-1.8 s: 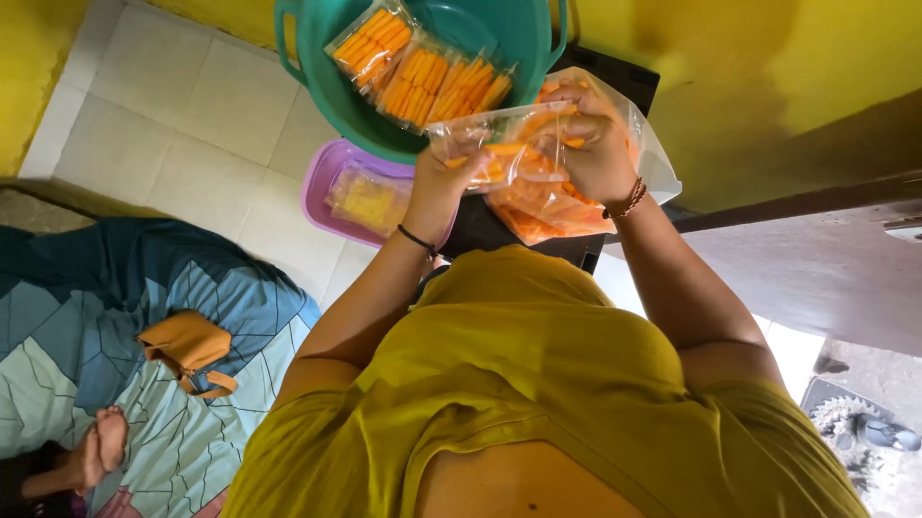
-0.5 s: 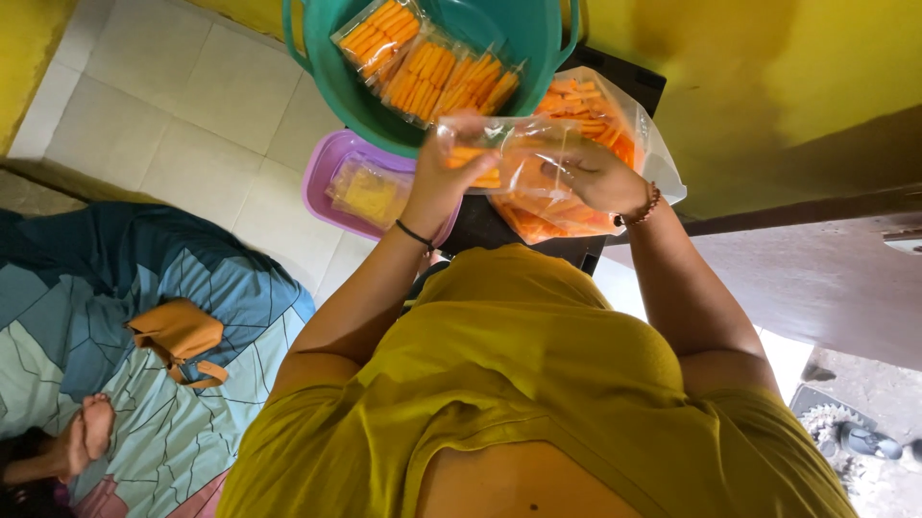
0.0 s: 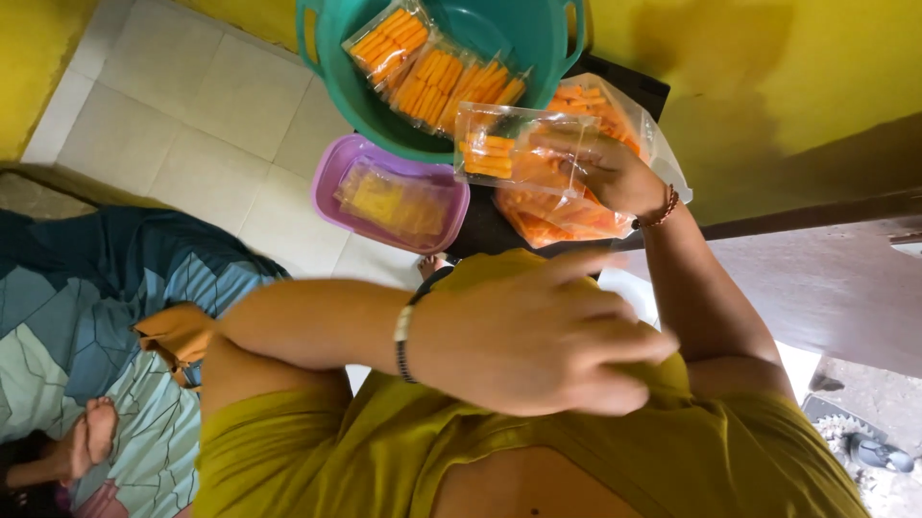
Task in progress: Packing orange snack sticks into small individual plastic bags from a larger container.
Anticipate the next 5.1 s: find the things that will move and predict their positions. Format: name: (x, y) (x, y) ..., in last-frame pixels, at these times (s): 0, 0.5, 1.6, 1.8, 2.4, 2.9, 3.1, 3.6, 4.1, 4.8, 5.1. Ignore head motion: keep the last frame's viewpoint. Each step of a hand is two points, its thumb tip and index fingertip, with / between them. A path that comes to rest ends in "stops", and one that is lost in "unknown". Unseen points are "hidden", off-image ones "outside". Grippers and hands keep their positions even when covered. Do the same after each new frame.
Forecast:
small clear plastic bag of orange snack sticks: (523, 148) (527, 150) (547, 126) (548, 124) (557, 117) (540, 145) (509, 134) (487, 125) (492, 120) (519, 131) (511, 128)
left hand: (639, 379)/(598, 385) (812, 404)/(819, 375) (301, 254)/(317, 244) (332, 284)/(344, 277) (354, 215)/(350, 195) (512, 140)/(513, 134) (481, 127)/(490, 118) (465, 129)/(463, 112) (463, 119)/(466, 115) (492, 130)/(493, 127) (486, 128)/(486, 124)
right hand: (562, 162)/(537, 143) (566, 163)/(538, 143) (594, 146)/(565, 124) (595, 146)/(565, 120) (604, 148)/(571, 124) (575, 157)/(537, 139) (595, 145)/(578, 134) (579, 184)/(585, 175) (603, 145)/(597, 134) (622, 130)/(633, 130) (621, 134)/(627, 131)

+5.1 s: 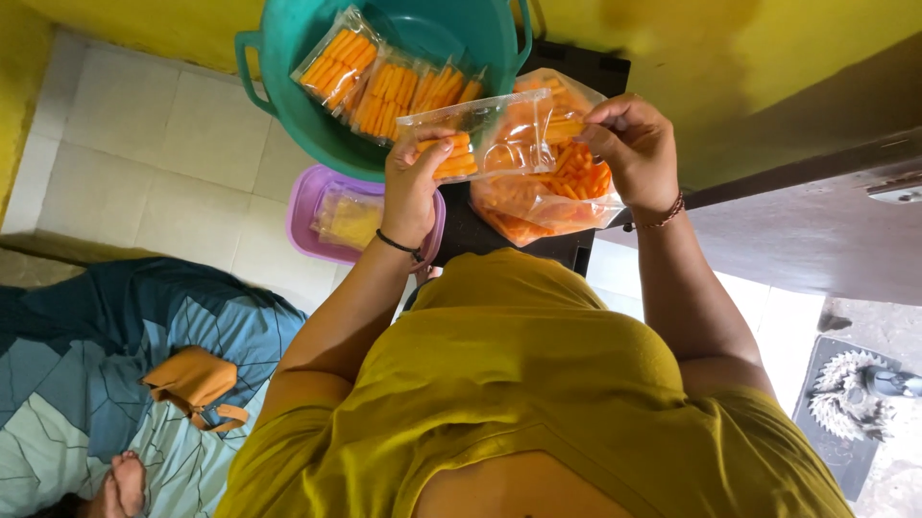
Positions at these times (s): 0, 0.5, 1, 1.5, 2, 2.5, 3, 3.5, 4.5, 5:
small clear plastic bag of orange snack sticks: (475, 138) (490, 171) (484, 180) (459, 172) (460, 175) (472, 160) (478, 175) (435, 152) (424, 143) (407, 143)
orange snack stick: (568, 131) (520, 163) (500, 170) (474, 158) (473, 161) (462, 150) (446, 165) hidden hidden hidden
left hand: (450, 142)/(449, 138) (490, 175)/(480, 162) (486, 180)/(481, 169) (462, 169)/(460, 150) (465, 176)/(461, 157) (472, 157)/(469, 137) (482, 171)/(477, 152) (414, 144)/(428, 141) (395, 129)/(411, 130) (378, 136)/(383, 140)
right hand: (586, 127)/(590, 123) (554, 167)/(544, 155) (528, 171)/(522, 157) (510, 164)/(518, 148) (536, 159)/(500, 154) (529, 163)/(503, 151) (501, 197)/(476, 171) (576, 121)/(565, 124) (420, 306)/(412, 276) (542, 156)/(550, 150)

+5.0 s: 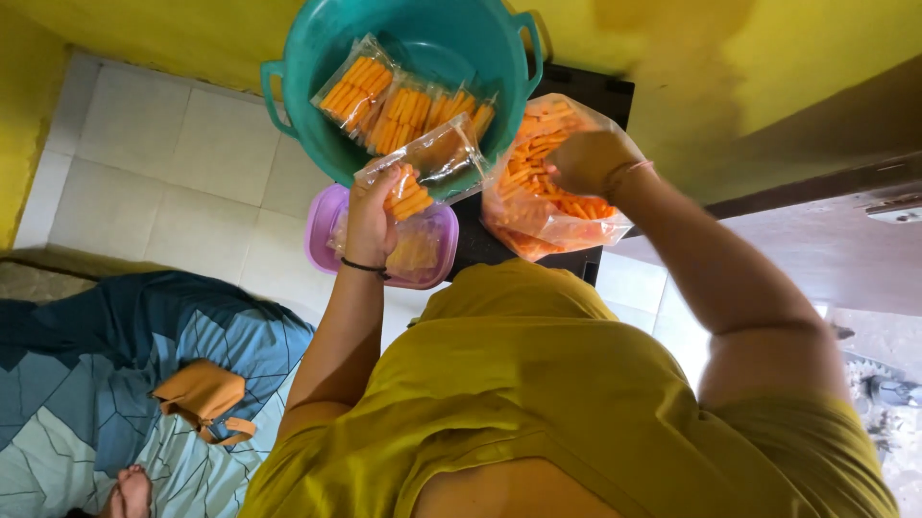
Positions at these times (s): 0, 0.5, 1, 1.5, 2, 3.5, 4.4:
small clear plastic bag of orange snack sticks: (425, 168) (431, 159) (458, 162) (474, 178) (487, 188) (491, 206) (497, 205)
orange snack stick: hidden hidden (531, 144) (506, 165) (505, 182) (508, 210) (524, 199)
left hand: (399, 163)/(402, 165) (399, 157)/(393, 154) (425, 153)/(415, 162) (460, 166)/(459, 158) (466, 178)/(469, 161) (487, 200)/(478, 172) (493, 204)/(487, 178)
right hand: (551, 176)/(559, 170) (559, 150)/(568, 148) (553, 144)/(545, 129) (538, 172)/(528, 163) (541, 189)/(534, 172) (533, 211)/(516, 202) (560, 218)/(533, 191)

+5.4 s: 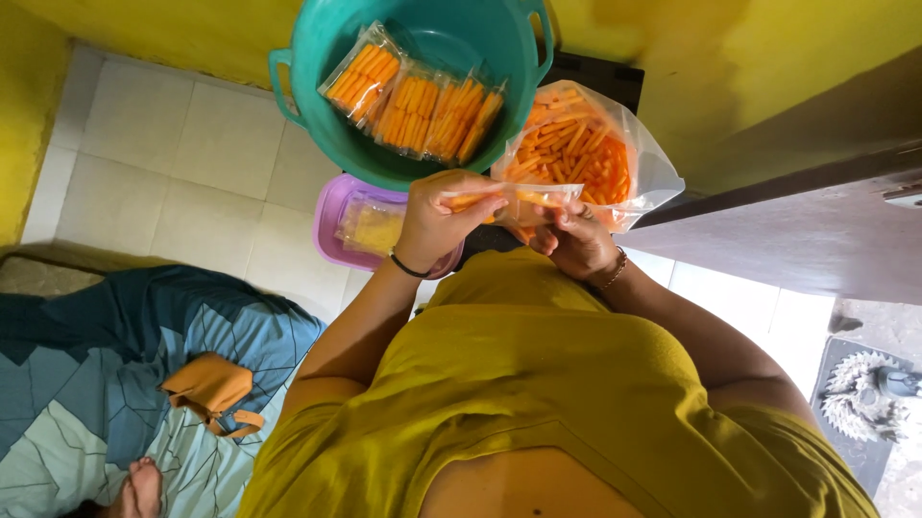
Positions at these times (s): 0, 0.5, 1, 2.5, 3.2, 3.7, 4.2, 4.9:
orange snack stick: (539, 199) (528, 188) (517, 189) (522, 188) (516, 195) (512, 188) (497, 192) (501, 178)
right hand: (557, 219)/(553, 210) (540, 190)/(537, 191) (546, 194)/(534, 187) (553, 191)/(541, 183) (550, 198)/(551, 197) (543, 195)/(543, 183) (552, 229)/(523, 194) (554, 230)/(529, 182)

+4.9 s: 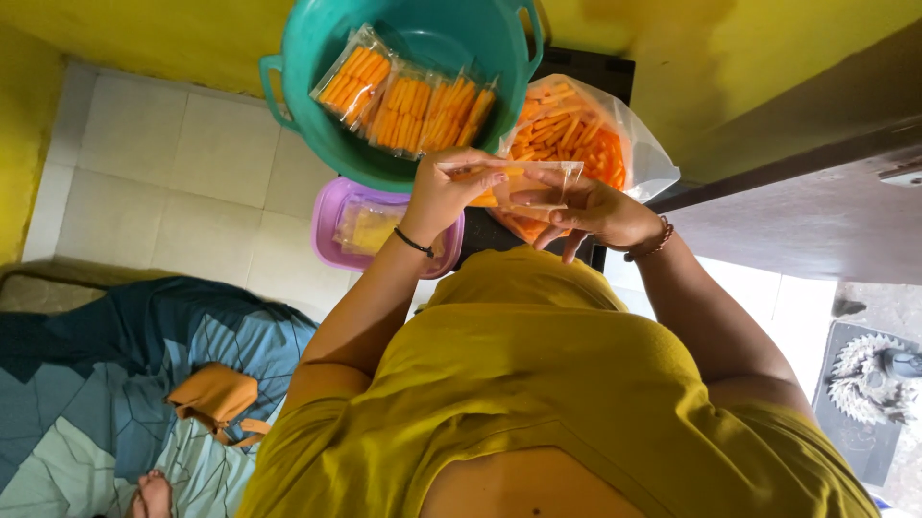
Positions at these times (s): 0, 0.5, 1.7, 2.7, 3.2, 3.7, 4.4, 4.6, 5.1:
small clear plastic bag of orange snack sticks: (516, 184) (520, 172) (502, 154) (451, 132) (459, 126) (465, 128) (478, 148) (491, 150) (508, 158)
orange snack stick: (498, 171) (484, 162) (467, 138) hidden hidden hidden hidden hidden hidden
orange snack stick: hidden hidden hidden hidden hidden (571, 118) (563, 131) (550, 139) (532, 170)
left hand: (509, 180)/(507, 166) (504, 181)/(501, 146) (471, 150)/(462, 141) (433, 170)/(417, 148) (440, 167)/(425, 143) (445, 169)/(434, 147) (454, 177)/(445, 154) (465, 180)/(461, 167) (477, 180)/(474, 167)
right hand: (553, 221)/(526, 174) (560, 171)/(524, 166) (557, 160)/(528, 152) (574, 149)/(565, 137) (573, 149)/(569, 141) (605, 113)/(597, 106) (592, 119)/(574, 116) (575, 127)/(569, 125) (570, 155)/(548, 155)

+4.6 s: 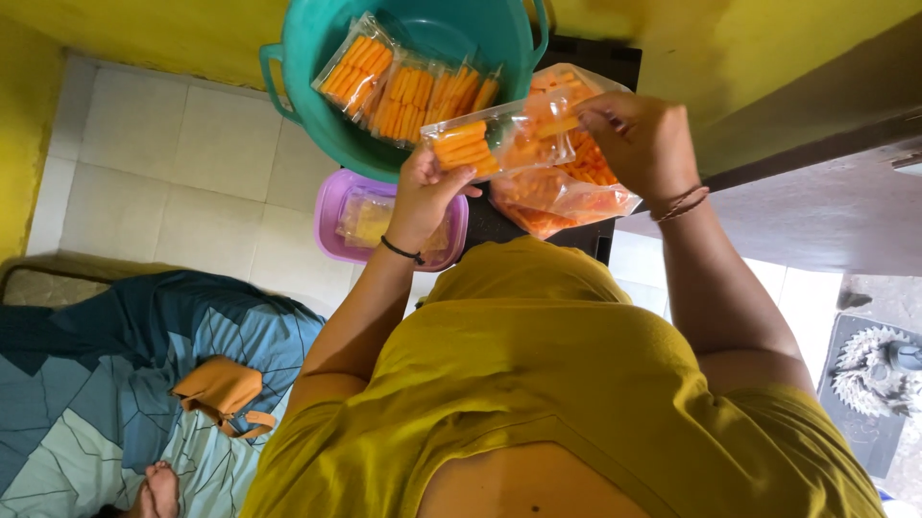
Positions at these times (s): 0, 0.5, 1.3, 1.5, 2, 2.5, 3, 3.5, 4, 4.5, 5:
small clear plastic bag of orange snack sticks: (498, 138) (516, 146) (508, 146) (510, 146) (506, 152) (506, 159) (511, 166) (514, 166) (517, 168) (516, 164) (519, 176)
orange snack stick: (559, 127) (540, 159) (526, 155) (520, 155) (520, 161) (516, 169) (521, 171) (521, 180) (524, 181) (521, 179) (513, 199)
left hand: (472, 170)/(467, 156) (485, 169)/(481, 156) (490, 164)/(478, 139) (485, 166)/(476, 142) (498, 166)/(484, 150) (496, 170)/(487, 155) (500, 183)/(497, 167) (501, 185)/(493, 163) (505, 183)/(497, 163) (504, 183)/(500, 161) (518, 186)/(514, 172)
right hand: (585, 114)/(579, 112) (579, 144)/(557, 143) (572, 143)/(548, 140) (585, 141)/(551, 134) (552, 151)/(550, 155) (553, 145)/(544, 146) (558, 163)/(539, 155) (574, 162)/(553, 156) (563, 164)/(555, 169) (565, 165)/(554, 161) (551, 189)/(539, 184)

